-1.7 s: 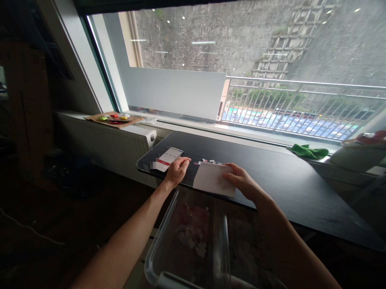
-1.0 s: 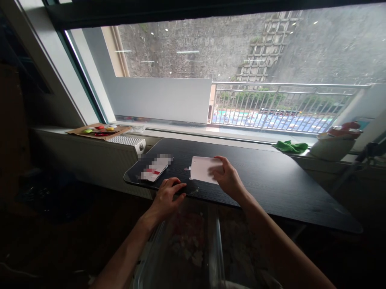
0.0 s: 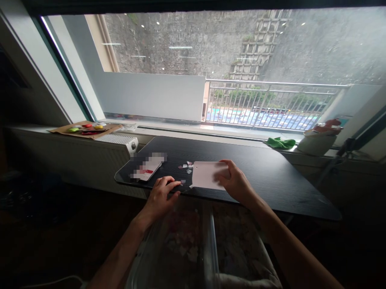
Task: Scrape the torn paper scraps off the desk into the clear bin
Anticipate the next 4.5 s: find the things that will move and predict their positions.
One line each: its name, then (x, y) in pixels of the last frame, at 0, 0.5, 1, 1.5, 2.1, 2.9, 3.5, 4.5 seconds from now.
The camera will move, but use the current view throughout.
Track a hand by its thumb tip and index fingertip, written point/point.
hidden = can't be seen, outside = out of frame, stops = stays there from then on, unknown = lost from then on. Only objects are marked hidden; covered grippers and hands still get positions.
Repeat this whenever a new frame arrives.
white plastic scraper card: (209, 175) (239, 173) (237, 183) (247, 188) (227, 162) (252, 177) (215, 174) (206, 186)
left hand: (177, 191)/(181, 184) (177, 190)/(178, 183) (176, 190)/(176, 184) (176, 190)/(176, 183) (177, 191)/(177, 184) (176, 190)/(177, 184) (176, 190)/(177, 183) (168, 197)/(178, 182)
right hand: (218, 176)/(217, 163) (247, 175)/(250, 164) (244, 185)/(242, 175) (252, 187)/(249, 174) (233, 166)/(233, 155) (259, 180)/(260, 169) (223, 176)/(225, 166) (214, 185)/(212, 172)

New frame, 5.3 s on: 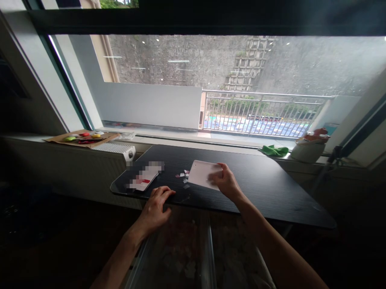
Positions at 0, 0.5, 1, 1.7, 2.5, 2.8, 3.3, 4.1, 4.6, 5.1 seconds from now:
white plastic scraper card: (205, 175) (209, 171) (203, 166) (206, 170) (211, 176) (215, 177) (222, 180) (241, 195) (240, 193) (200, 179)
right hand: (210, 177)/(213, 166) (217, 173)/(215, 164) (211, 168)/(207, 159) (213, 172)/(209, 161) (220, 176)/(217, 165) (226, 179)/(224, 168) (231, 183)/(228, 170) (248, 197)/(246, 187) (247, 192)/(246, 180) (208, 180)/(208, 168)

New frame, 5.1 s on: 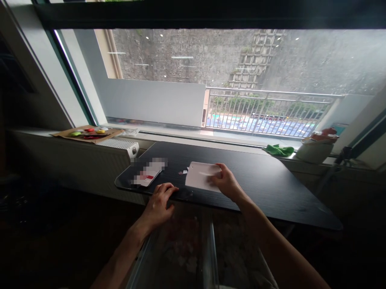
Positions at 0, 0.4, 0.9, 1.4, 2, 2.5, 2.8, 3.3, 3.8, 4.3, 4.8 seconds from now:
white plastic scraper card: (203, 177) (206, 171) (203, 179) (202, 189) (213, 181) (215, 176) (213, 175) (229, 177) (205, 169) (201, 173) (198, 170)
pile of torn paper scraps: (184, 172) (185, 173) (189, 172) (189, 172) (189, 172) (189, 172) (189, 172) (189, 172) (184, 172) (182, 172) (179, 178)
right hand: (211, 177)/(211, 166) (213, 175)/(214, 162) (211, 182)/(212, 171) (209, 190)/(208, 179) (219, 183)/(220, 172) (223, 177)/(226, 168) (221, 177)/(224, 166) (235, 179)/(238, 168) (210, 169)/(213, 161) (208, 174)/(210, 165) (206, 173)/(207, 162)

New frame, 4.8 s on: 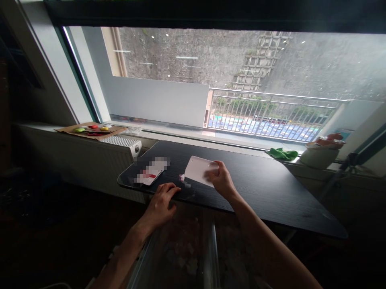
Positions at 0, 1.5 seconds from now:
white plastic scraper card: (201, 171) (206, 180)
right hand: (209, 174)/(210, 164) (212, 181)/(215, 172)

